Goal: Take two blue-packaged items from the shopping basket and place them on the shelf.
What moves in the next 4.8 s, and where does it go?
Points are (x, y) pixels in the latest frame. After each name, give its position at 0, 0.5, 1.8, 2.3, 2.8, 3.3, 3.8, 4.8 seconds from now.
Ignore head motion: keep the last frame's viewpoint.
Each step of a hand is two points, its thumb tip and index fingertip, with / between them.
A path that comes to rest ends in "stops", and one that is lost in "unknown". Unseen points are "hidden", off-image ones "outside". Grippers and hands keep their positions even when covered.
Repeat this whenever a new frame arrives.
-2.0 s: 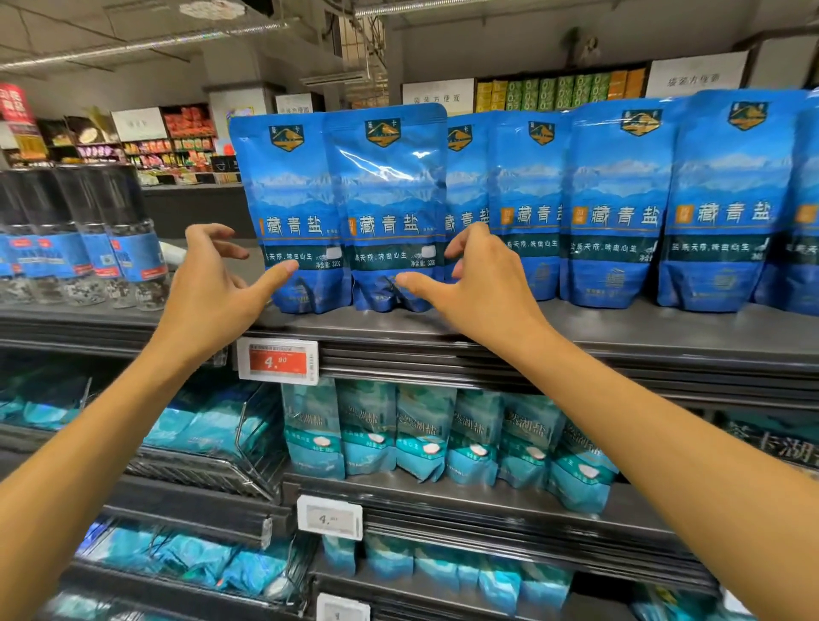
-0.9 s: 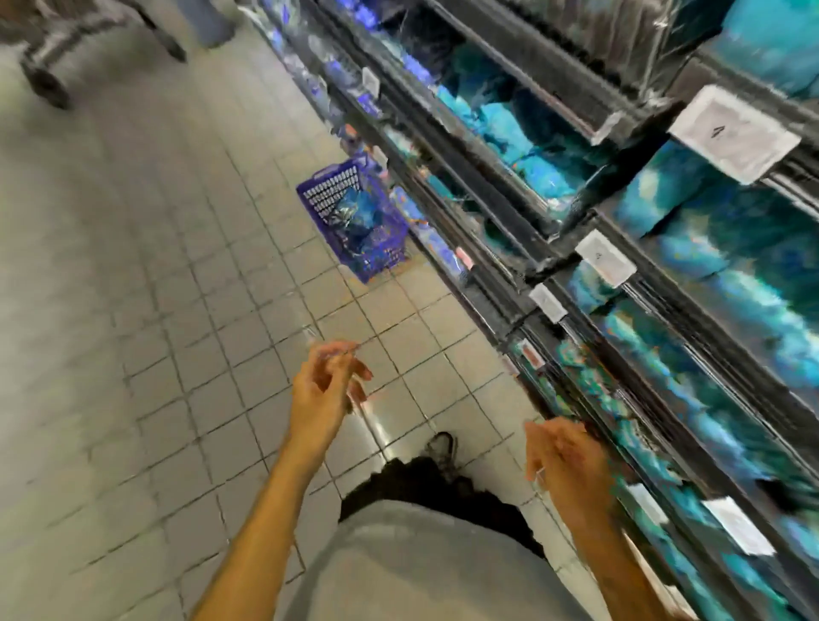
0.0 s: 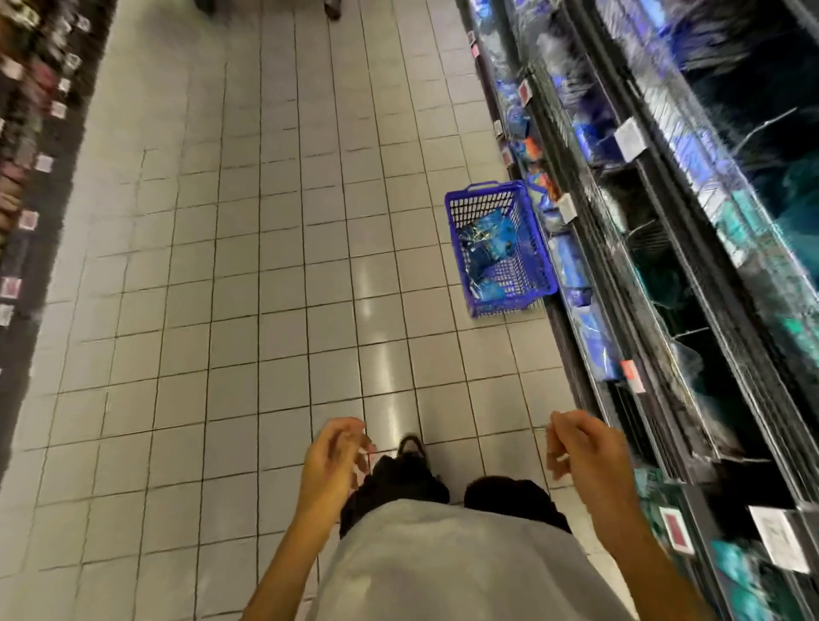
blue salt pouch: hidden hidden (496, 231) (498, 249) (497, 256) (479, 210) (498, 88) (619, 218)
blue salt pouch: (488, 291) (488, 291) (488, 291) (492, 291) (497, 291) (492, 269) (534, 185) (478, 373)
left hand: (356, 430)/(368, 429) (396, 223)/(407, 228) (487, 234)/(484, 236) (491, 256)/(484, 246) (490, 264)/(484, 257) (472, 220)/(477, 223) (497, 98)/(499, 106) (597, 211)/(613, 236)
right hand: (553, 417)/(547, 440) (587, 316)/(582, 319) (491, 268)/(487, 272) unknown

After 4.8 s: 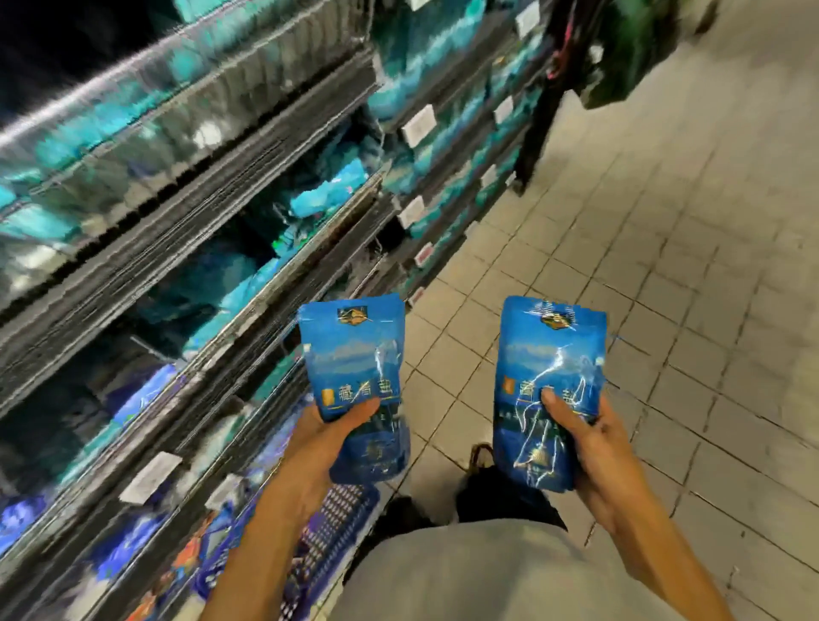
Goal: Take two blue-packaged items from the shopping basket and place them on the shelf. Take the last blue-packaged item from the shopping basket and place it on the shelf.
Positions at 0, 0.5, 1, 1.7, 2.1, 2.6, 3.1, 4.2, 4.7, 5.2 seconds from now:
blue salt pouch: (357, 388) (604, 254) (641, 55) outside outside outside outside outside hidden hidden
blue salt pouch: (548, 392) (792, 290) outside outside outside outside outside outside hidden hidden
left hand: (379, 405)/(367, 384) (619, 269)/(605, 253) (667, 67)/(636, 65) outside outside outside outside outside (526, 133)/(540, 120) (608, 217)/(605, 202)
right hand: (541, 398)/(542, 377) (775, 294)/(765, 286) outside/(803, 73) outside outside outside outside outside (548, 47)/(562, 54) (568, 150)/(585, 132)

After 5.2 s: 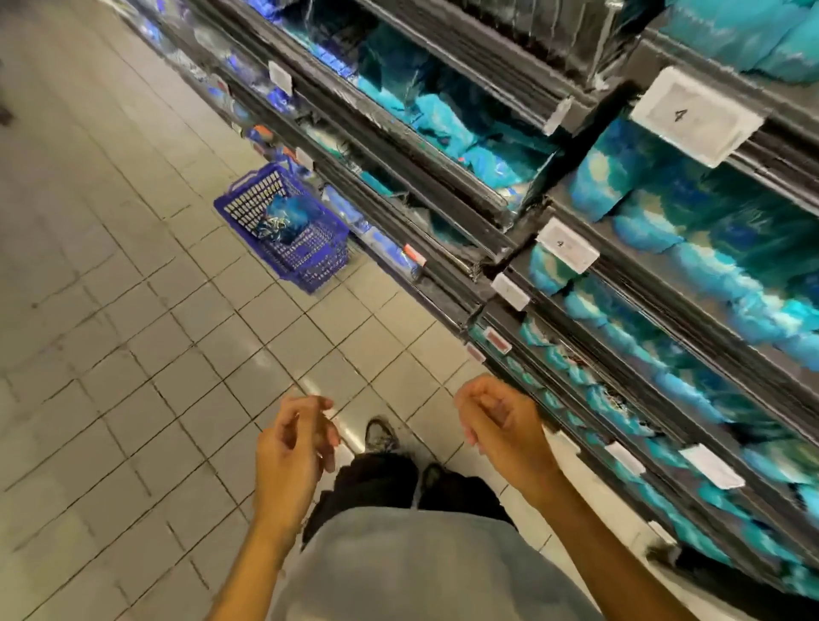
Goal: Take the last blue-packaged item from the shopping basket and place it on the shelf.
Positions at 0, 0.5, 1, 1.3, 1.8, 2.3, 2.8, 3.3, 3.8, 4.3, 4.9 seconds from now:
blue salt pouch: hidden hidden hidden hidden hidden (257, 200) (257, 200) (270, 208) (280, 224) (287, 232) (247, 192)
blue salt pouch: hidden hidden hidden hidden hidden (265, 197) (265, 197) (284, 211) (283, 223) (288, 228) (253, 193)
left hand: (313, 398)/(338, 406) (129, 402)/(152, 395) (40, 243)/(63, 245) (50, 192)/(71, 196) (44, 134)/(59, 139) (199, 177)/(201, 181) (265, 220)/(261, 221) (276, 229)/(263, 224) (286, 242)/(277, 239) (295, 249)/(290, 248) (261, 208)/(263, 206)
right hand: (453, 400)/(455, 410) (224, 293)/(217, 300) (225, 237)/(206, 235) (233, 183)/(213, 176) (181, 126)/(170, 124) (248, 192)/(244, 195) (281, 232)/(285, 238) (281, 227)/(299, 234) (288, 245)/(299, 244) (297, 250)/(308, 253) (277, 224)/(284, 230)

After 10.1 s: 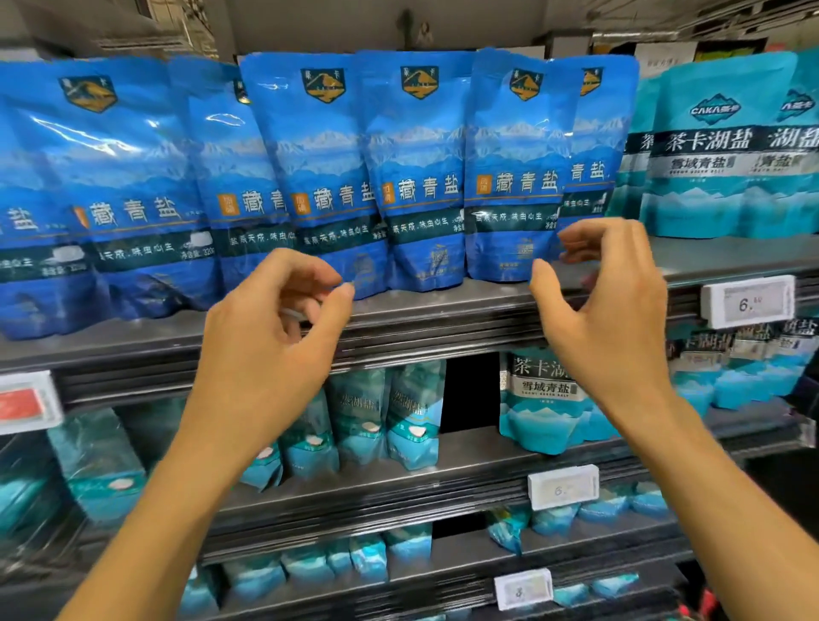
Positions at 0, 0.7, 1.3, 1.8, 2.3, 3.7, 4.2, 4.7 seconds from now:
left hand: (352, 282)/(343, 290) outside outside unknown
right hand: (540, 263)/(561, 247) outside outside outside unknown

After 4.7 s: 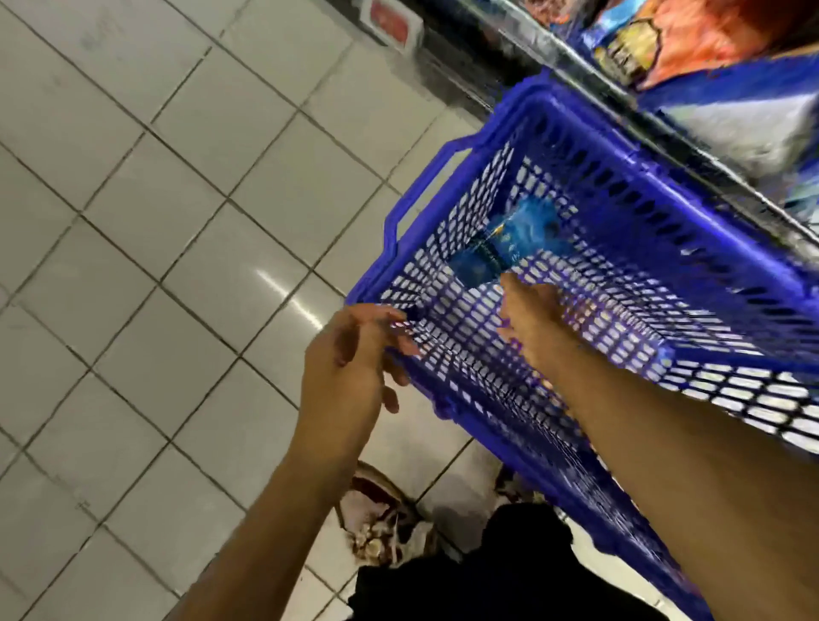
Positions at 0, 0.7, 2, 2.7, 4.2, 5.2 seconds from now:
blue salt pouch: (507, 243) (521, 264) hidden hidden hidden hidden
left hand: (373, 316)/(403, 322) (345, 309)/(378, 315) unknown

